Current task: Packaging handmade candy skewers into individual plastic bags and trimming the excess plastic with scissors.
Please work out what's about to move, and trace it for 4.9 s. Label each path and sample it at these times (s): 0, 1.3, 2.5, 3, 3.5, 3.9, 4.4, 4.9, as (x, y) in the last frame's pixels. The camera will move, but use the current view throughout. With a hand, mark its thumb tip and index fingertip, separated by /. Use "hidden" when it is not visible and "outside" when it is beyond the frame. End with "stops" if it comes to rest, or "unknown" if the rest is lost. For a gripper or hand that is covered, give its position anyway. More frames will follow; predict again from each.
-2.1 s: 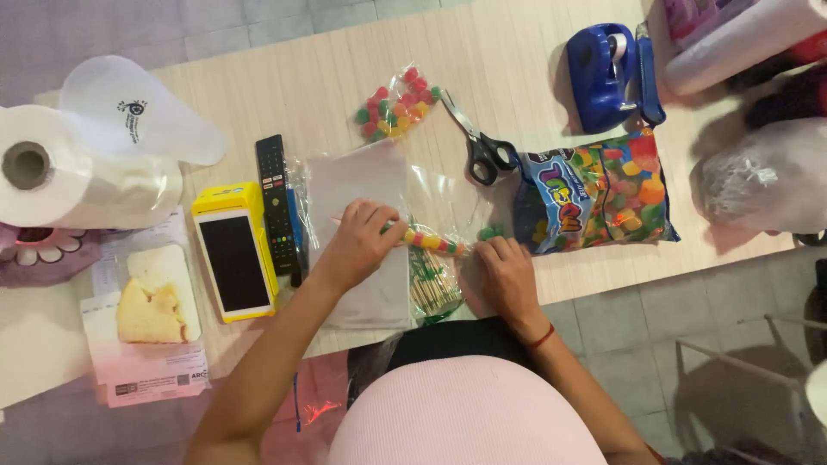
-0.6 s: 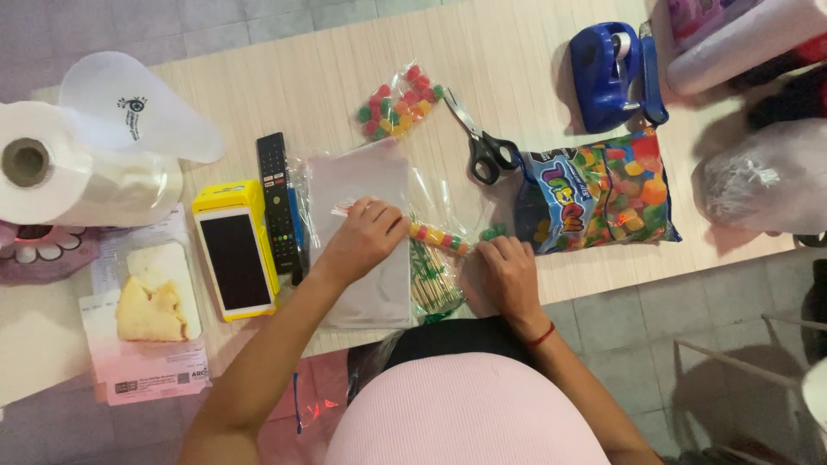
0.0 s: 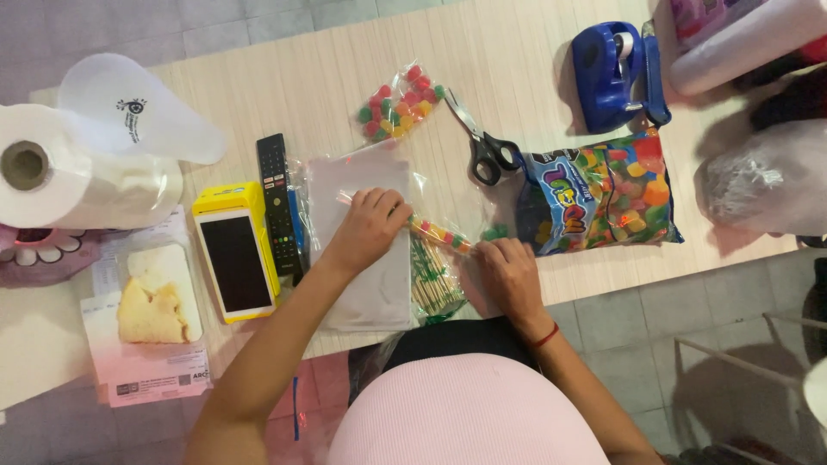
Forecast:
gummy candy skewer in clear plastic bag: (411, 222) (405, 209) (407, 232) (413, 227) (425, 221) stops
left hand: (409, 215)/(403, 215) (422, 217)/(427, 208) (409, 247)/(404, 239) (419, 242)/(413, 235) (430, 242)/(420, 233) (436, 237)/(429, 234) (438, 227)/(432, 218) (428, 226)/(424, 224)
right hand: (483, 253)/(477, 247) (485, 244)/(477, 243) (489, 239)/(482, 226) (468, 231)/(500, 185) (457, 230)/(474, 200) (452, 223)/(465, 206) (444, 214)/(452, 213) (474, 205)/(474, 186)

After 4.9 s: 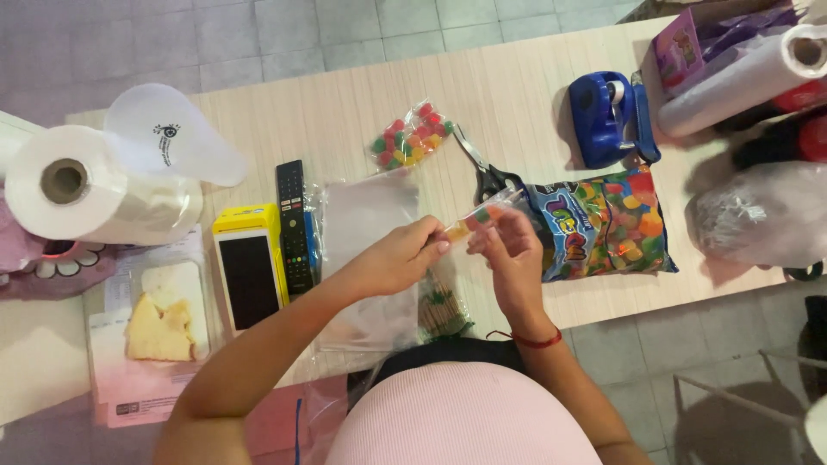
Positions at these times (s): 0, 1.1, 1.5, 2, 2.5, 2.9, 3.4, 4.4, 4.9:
gummy candy skewer in clear plastic bag: (442, 240) (430, 268) (432, 259) (435, 263) (439, 253) (437, 255) (440, 264) (572, 300) (691, 286)
left hand: (444, 245)/(438, 244) (457, 288)/(451, 283) (445, 279)/(428, 267) (443, 289)/(435, 287) (444, 272)/(439, 248) (444, 273)/(431, 263) (445, 282)/(439, 290) (560, 319)/(552, 308) (676, 305)/(660, 304)
right hand: (488, 226)/(487, 209) (459, 258)/(457, 243) (470, 256)/(476, 228) (476, 257)/(486, 226) (484, 247)/(497, 224) (485, 251)/(496, 220) (504, 253)/(507, 257) (601, 278)/(608, 249) (797, 267)/(777, 258)

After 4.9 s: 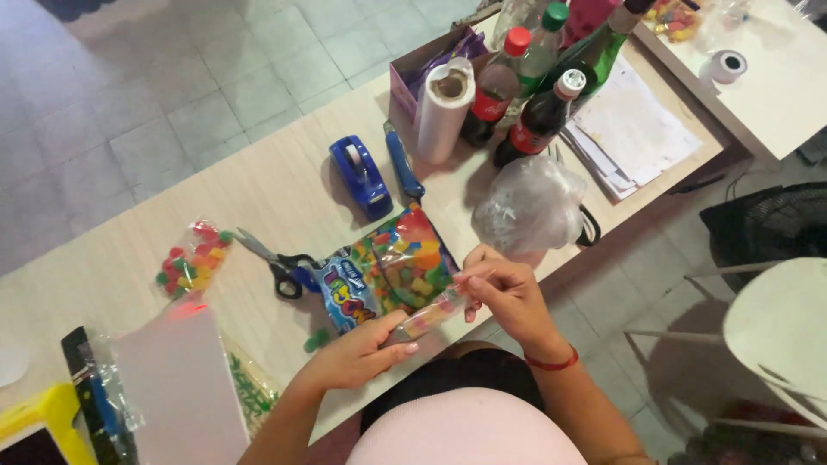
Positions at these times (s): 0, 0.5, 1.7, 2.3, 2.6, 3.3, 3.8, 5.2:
gummy candy skewer in clear plastic bag: (411, 328) (478, 261) (275, 362) (150, 390) (139, 374) (138, 382) (121, 363) (167, 370)
left hand: (417, 345)/(415, 344) (491, 254)/(491, 271) (315, 334)/(306, 344) (177, 355)/(186, 344) (171, 340)/(170, 337) (167, 334)/(177, 330) (29, 407)/(137, 312) (105, 411)/(104, 384)
right hand: (469, 282)/(454, 280) (494, 240)/(492, 242) (292, 341)/(303, 344) (161, 348)/(183, 347) (163, 324)/(174, 332) (116, 375)/(120, 374) (195, 382)/(196, 331) (201, 380)/(192, 345)

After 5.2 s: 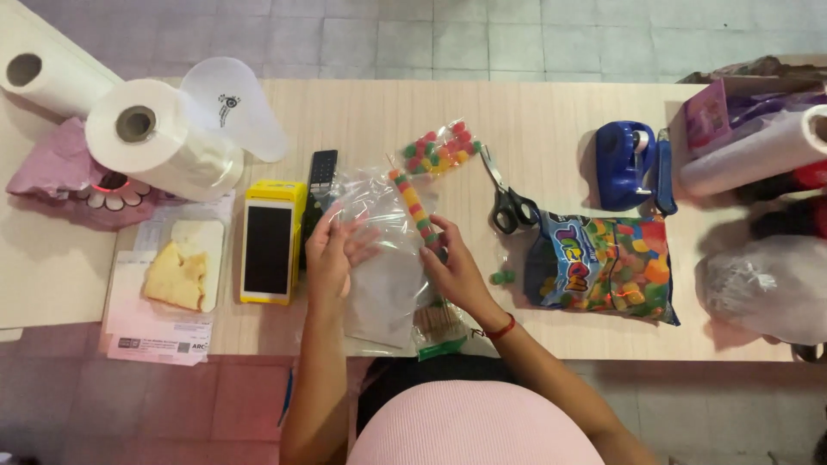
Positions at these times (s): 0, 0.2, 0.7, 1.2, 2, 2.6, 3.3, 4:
gummy candy skewer in clear plastic bag: (421, 223) (413, 232) (412, 230) (412, 230) (412, 230) (412, 230) (416, 242) (416, 233)
black-handled scissors: (504, 195) (504, 195) (504, 195) (504, 195) (502, 191) (503, 216) (545, 281) (536, 333)
left hand: (335, 222)/(338, 202) (340, 233)/(310, 214) (344, 255)/(324, 227) (366, 291)/(363, 303) (358, 307)/(352, 309) (399, 289)/(392, 291) (411, 210)/(395, 181) (430, 262)/(436, 259)
right hand: (423, 250)/(430, 217) (421, 264)/(433, 225) (481, 299)/(483, 286) (476, 287)/(478, 287) (509, 225)/(515, 200) (503, 244)/(520, 220) (524, 298)/(547, 277) (535, 364)/(512, 342)

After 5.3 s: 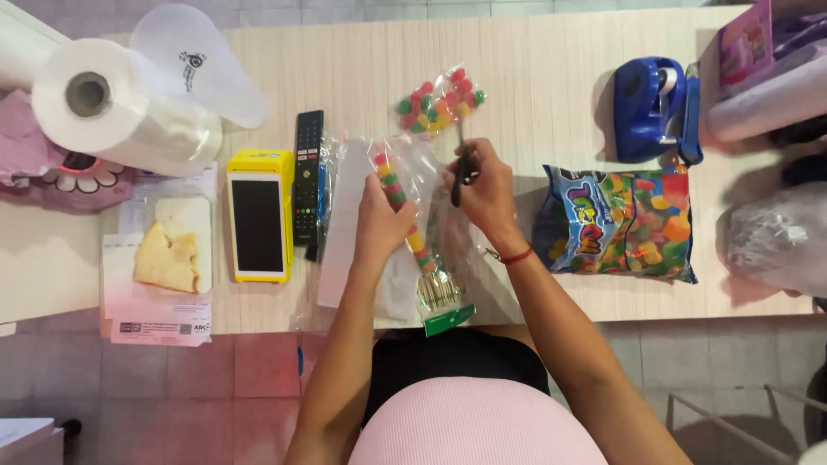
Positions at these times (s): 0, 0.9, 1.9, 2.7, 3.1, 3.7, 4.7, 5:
gummy candy skewer in clear plastic bag: (403, 211) (405, 214) (393, 192) (396, 160) (394, 158) (395, 159) (389, 158) (388, 156)
black-handled scissors: (463, 155) (478, 107) (490, 249) (490, 269) (492, 264) stops
left hand: (409, 211)/(387, 185) (414, 209)/(412, 174) (398, 178)/(389, 154) (390, 144)/(380, 124) (388, 145)/(380, 120) (388, 146)/(381, 115) (381, 145)/(374, 112) (380, 146)/(373, 112)
right hand: (444, 174)/(458, 152) (442, 131)/(461, 111) (479, 277)/(472, 249) (483, 306)/(480, 295) (485, 300)/(483, 290) (489, 297)/(486, 283) (484, 303)/(488, 283) (484, 303)/(488, 285)

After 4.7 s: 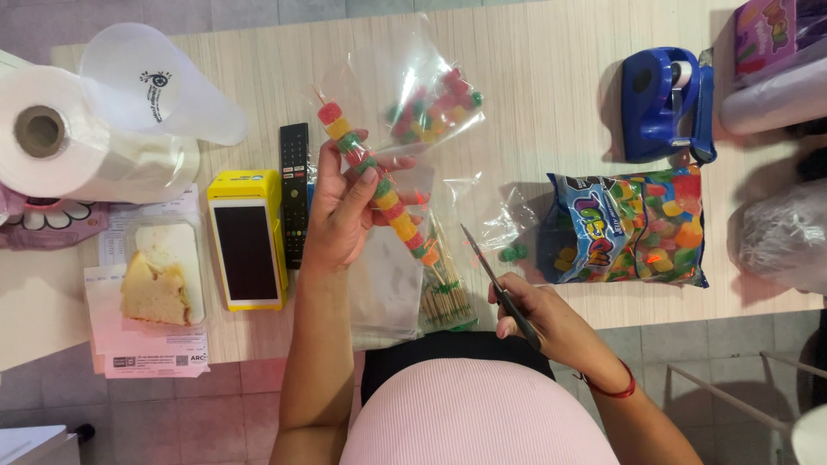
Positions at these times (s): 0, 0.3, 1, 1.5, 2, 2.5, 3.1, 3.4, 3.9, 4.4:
gummy candy skewer in clear plastic bag: (380, 186) (378, 186) (380, 190) (388, 197) (386, 200) (385, 197) (384, 197) (389, 200) (396, 205) (395, 204)
left hand: (370, 175)/(360, 135) (369, 177)/(359, 136) (372, 177)/(367, 146) (377, 188)/(372, 144) (377, 197)/(373, 149) (375, 190)/(370, 146) (373, 184)/(369, 145) (378, 197)/(375, 151) (386, 199)/(385, 154) (383, 195)/(382, 147)
right hand: (490, 333)/(492, 306) (489, 333)/(492, 309) (501, 336)/(494, 322) (489, 347)/(490, 325) (501, 354)/(485, 335) (489, 344)/(486, 323) (484, 341)/(487, 319) (484, 348)/(487, 325) (482, 336)/(484, 321) (473, 336)/(483, 323)

